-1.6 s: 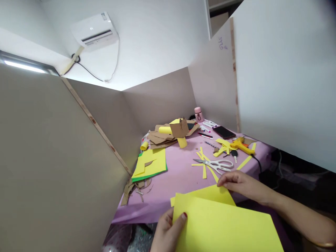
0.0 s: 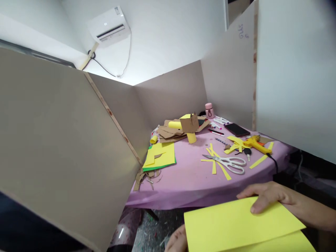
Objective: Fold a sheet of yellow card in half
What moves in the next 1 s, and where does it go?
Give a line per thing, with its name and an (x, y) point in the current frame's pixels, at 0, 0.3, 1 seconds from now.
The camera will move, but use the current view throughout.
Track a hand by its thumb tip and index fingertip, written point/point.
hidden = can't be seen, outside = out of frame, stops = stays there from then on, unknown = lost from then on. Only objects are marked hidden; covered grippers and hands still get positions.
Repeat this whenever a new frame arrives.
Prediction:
large yellow card sheet: (243, 228) (236, 224) (223, 216)

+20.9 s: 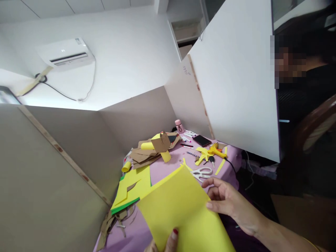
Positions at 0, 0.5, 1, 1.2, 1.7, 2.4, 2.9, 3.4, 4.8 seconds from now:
large yellow card sheet: (181, 213) (181, 210) (167, 217) (179, 241) (193, 231) (163, 223) (190, 217) (196, 211) (212, 227)
right hand: (204, 207)/(203, 190) (204, 204)/(202, 203) (193, 216)/(207, 228) (197, 233)/(202, 239) (199, 209)/(205, 221) (210, 196)/(223, 212) (196, 208)/(211, 216) (202, 205)/(193, 198) (223, 211)/(216, 207)

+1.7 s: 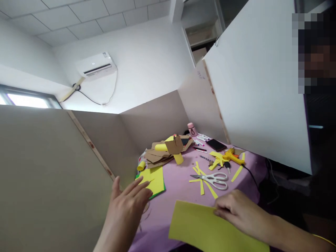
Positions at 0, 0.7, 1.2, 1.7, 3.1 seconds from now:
large yellow card sheet: (207, 230) (179, 217) (204, 216) (210, 211) (228, 229)
left hand: (153, 195)/(154, 198) (159, 198)/(164, 215) (161, 184)/(160, 191) (200, 222)/(204, 221) (195, 230)/(193, 236)
right hand: (213, 210)/(220, 223) (225, 199)/(239, 217) (210, 208)/(226, 219) (217, 205)/(207, 198) (239, 214)/(232, 210)

